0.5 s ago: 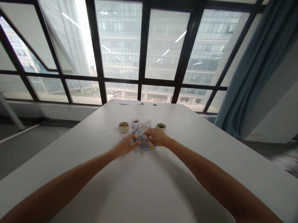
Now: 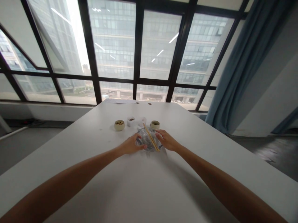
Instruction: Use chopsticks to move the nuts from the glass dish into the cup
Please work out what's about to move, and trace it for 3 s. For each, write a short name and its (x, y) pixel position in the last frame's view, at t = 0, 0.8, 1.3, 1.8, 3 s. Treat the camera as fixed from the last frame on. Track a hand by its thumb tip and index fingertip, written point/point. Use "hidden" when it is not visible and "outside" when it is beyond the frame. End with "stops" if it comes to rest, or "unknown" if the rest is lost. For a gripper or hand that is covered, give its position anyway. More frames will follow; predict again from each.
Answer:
glass dish: (149, 140) (198, 140) (205, 138) stops
pair of wooden chopsticks: (151, 138) (193, 135) (199, 137) (207, 139) (207, 139)
pale green ceramic cup: (155, 125) (155, 125) (155, 125) (160, 123) (187, 122)
yellow-green cup with nuts: (120, 125) (120, 125) (120, 125) (121, 125) (139, 125)
small translucent cup: (142, 121) (142, 121) (142, 121) (142, 121) (159, 120)
left hand: (147, 146)/(141, 140) (200, 147)/(188, 139) (163, 132)/(160, 125) (125, 127)/(120, 119) (146, 125)/(143, 118)
right hand: (155, 133)/(153, 131) (195, 140)/(189, 136) (172, 126)/(172, 120) (158, 121)/(158, 119) (157, 119)/(157, 116)

